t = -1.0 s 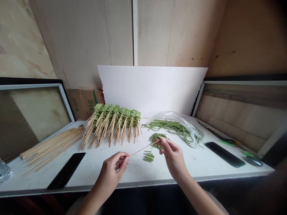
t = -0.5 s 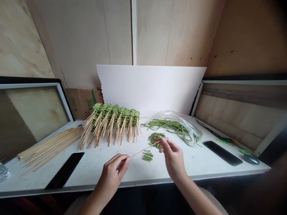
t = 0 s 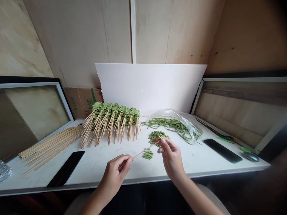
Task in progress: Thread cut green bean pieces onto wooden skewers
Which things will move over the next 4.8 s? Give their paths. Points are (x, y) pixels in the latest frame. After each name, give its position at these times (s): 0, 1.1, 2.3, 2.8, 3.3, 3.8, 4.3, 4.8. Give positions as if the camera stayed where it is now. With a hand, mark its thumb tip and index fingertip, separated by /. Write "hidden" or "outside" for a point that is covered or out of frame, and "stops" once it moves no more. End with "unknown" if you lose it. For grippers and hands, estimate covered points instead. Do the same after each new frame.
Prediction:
cut green bean piece: (160, 140) (145, 156) (140, 149) (143, 153) (142, 153) (142, 154) (143, 154) (138, 149)
cut green bean piece: hidden hidden (156, 138) (158, 140) (159, 141) (156, 143) (145, 151) (141, 147)
left hand: (132, 161)/(134, 164) (138, 164)/(141, 170) (131, 158)/(133, 161) (133, 160)/(135, 165) (132, 161)/(133, 167) (132, 161)/(134, 168) (134, 162)/(136, 168) (130, 158)/(133, 161)
right hand: (161, 140)/(159, 141) (146, 152)/(147, 158) (163, 136)/(160, 136) (161, 137)/(158, 139) (160, 140)/(158, 140) (158, 141)/(157, 143) (149, 150)/(148, 152) (150, 148)/(147, 146)

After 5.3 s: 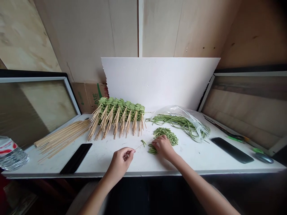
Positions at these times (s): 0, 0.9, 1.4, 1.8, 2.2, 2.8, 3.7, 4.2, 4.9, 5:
wooden skewer: (143, 145) (147, 144) (150, 144) (143, 140) (145, 143) (147, 144) (145, 145) (147, 147) (151, 149) (150, 149)
cut green bean piece: (143, 144) (148, 144) (148, 145) (143, 141) (144, 144) (145, 146) (142, 146) (144, 147) (149, 150) (148, 150)
cut green bean piece: (144, 142) (149, 143) (149, 144) (144, 139) (145, 142) (146, 144) (144, 145) (146, 147) (150, 149) (149, 149)
cut green bean piece: hidden hidden hidden (156, 138) (164, 135) (163, 136) (160, 139) (159, 140) (152, 146) (151, 147)
left hand: (135, 151)/(135, 154) (138, 153)/(139, 155) (141, 155)/(142, 157) (135, 152)/(137, 153) (134, 152)/(135, 154) (135, 153)/(137, 155) (130, 153)/(135, 152) (132, 154)/(136, 156) (137, 157)/(141, 161) (137, 158)/(141, 161)
right hand: (154, 143)/(152, 144) (151, 147)/(149, 145) (150, 147)/(149, 146) (158, 141)/(156, 139) (167, 133)/(164, 134) (165, 134)/(163, 135) (162, 139)/(159, 139) (161, 139)/(158, 140) (154, 146)/(153, 148) (153, 147)/(152, 149)

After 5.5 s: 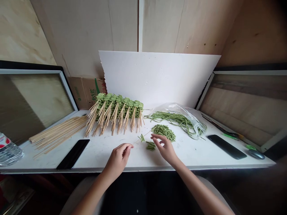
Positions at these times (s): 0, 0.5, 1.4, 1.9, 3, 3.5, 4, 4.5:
cut green bean piece: (140, 139) (139, 140) (143, 143) (143, 144) (140, 139) (140, 139) (140, 139) (142, 141)
cut green bean piece: (142, 138) (141, 139) (145, 142) (145, 143) (141, 139) (141, 137) (141, 138) (143, 140)
cut green bean piece: (143, 137) (142, 138) (145, 141) (146, 142) (142, 137) (142, 136) (142, 137) (145, 140)
cut green bean piece: hidden (153, 144) (158, 133) (158, 135) (143, 137) (144, 136) (144, 136) (146, 139)
cut green bean piece: hidden hidden hidden hidden hidden hidden (151, 144) (161, 133)
right hand: (154, 138)/(151, 136) (154, 142)/(153, 144) (162, 132)/(158, 133) (160, 133)/(157, 134) (152, 144)/(149, 142) (150, 143)/(149, 144) (152, 143)/(150, 144) (163, 131)/(160, 132)

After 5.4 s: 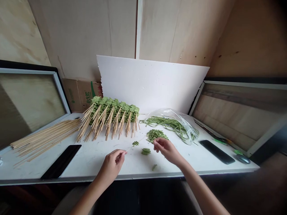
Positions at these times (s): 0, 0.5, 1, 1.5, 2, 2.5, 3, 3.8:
wooden skewer: (135, 144) (140, 147) (141, 146) (141, 148) (141, 147) (143, 148) (137, 143) (139, 144)
cut green bean piece: (134, 145) (137, 148) (138, 148) (138, 148) (139, 149) (141, 149) (135, 144) (137, 146)
cut green bean piece: (135, 144) (139, 146) (139, 148) (139, 148) (140, 148) (142, 148) (136, 143) (139, 145)
cut green bean piece: (136, 143) (140, 146) (140, 147) (141, 147) (141, 147) (143, 147) (138, 142) (140, 144)
cut green bean piece: (137, 143) (141, 145) (142, 146) (142, 146) (143, 146) (144, 147) (139, 142) (141, 143)
cut green bean piece: (155, 142) (155, 139) (156, 139) (155, 140) (153, 140) (146, 145) (140, 141) (141, 141)
cut green bean piece: (154, 167) (154, 167) (154, 167) (154, 167) (154, 167) (154, 167) (152, 166) (156, 142)
left hand: (125, 153)/(127, 155) (127, 156)/(130, 157) (127, 156)/(131, 155) (126, 156)/(132, 154) (127, 157)/(133, 154) (128, 158)/(134, 155) (125, 153)/(129, 152) (127, 155)/(130, 156)
right hand: (154, 142)/(153, 145) (157, 138)/(154, 138) (157, 138)/(155, 138) (156, 139)/(156, 140) (154, 141)/(153, 142) (147, 146)/(146, 147) (152, 165)/(152, 164) (157, 140)/(155, 142)

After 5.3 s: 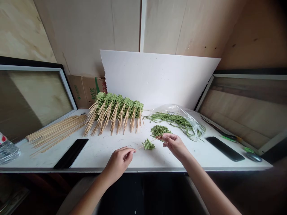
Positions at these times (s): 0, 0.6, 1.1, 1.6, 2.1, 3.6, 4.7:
cut green bean piece: (162, 137) (160, 136) (161, 136) (161, 136) (153, 142) (149, 139) (149, 142)
left hand: (133, 152)/(137, 154) (134, 153)/(138, 155) (134, 152)/(138, 153) (135, 153)/(139, 155) (137, 154)/(141, 156) (134, 151)/(136, 153) (133, 151)/(133, 159)
right hand: (163, 136)/(162, 137) (160, 136)/(160, 138) (161, 135)/(159, 135) (163, 134)/(160, 135) (154, 141)/(154, 145) (162, 134)/(161, 134) (161, 136)/(159, 137)

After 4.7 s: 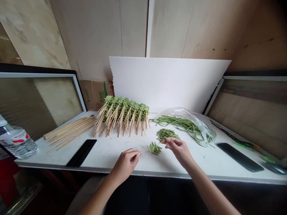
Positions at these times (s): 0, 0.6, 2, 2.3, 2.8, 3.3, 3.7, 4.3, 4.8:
wooden skewer: (152, 147) (152, 147) (146, 141) (148, 141) (149, 143) (153, 145) stops
cut green bean piece: (149, 149) (149, 149) (144, 142) (145, 143) (146, 144) (149, 147) stops
cut green bean piece: (150, 148) (150, 148) (146, 141) (147, 142) (148, 144) (151, 146) stops
cut green bean piece: (152, 147) (151, 147) (147, 141) (148, 141) (149, 142) (152, 145) stops
cut green bean piece: (152, 146) (153, 147) (148, 139) (149, 140) (150, 142) (154, 144) stops
cut green bean piece: (154, 146) (154, 146) (149, 139) (150, 139) (151, 141) (155, 143) stops
cut green bean piece: (155, 145) (155, 146) (150, 138) (152, 139) (153, 140) (156, 143) stops
cut green bean piece: (166, 141) (164, 141) (152, 138) (153, 138) (154, 140) (158, 142) stops
cut green bean piece: hidden hidden (159, 148) (159, 143) (167, 138) (168, 137) (167, 137) (171, 139) (166, 138)
left hand: (139, 153)/(139, 162) (139, 154)/(141, 160) (136, 149)/(139, 152) (137, 150)/(140, 153) (138, 150)/(140, 156) stops
right hand: (167, 140)/(165, 140) (166, 139)/(162, 140) (160, 148)/(159, 149) (162, 144)/(159, 142) (167, 137)/(165, 137) (169, 136)/(166, 137) (170, 136)/(166, 137) (173, 137)/(174, 137) (170, 136)/(166, 136)

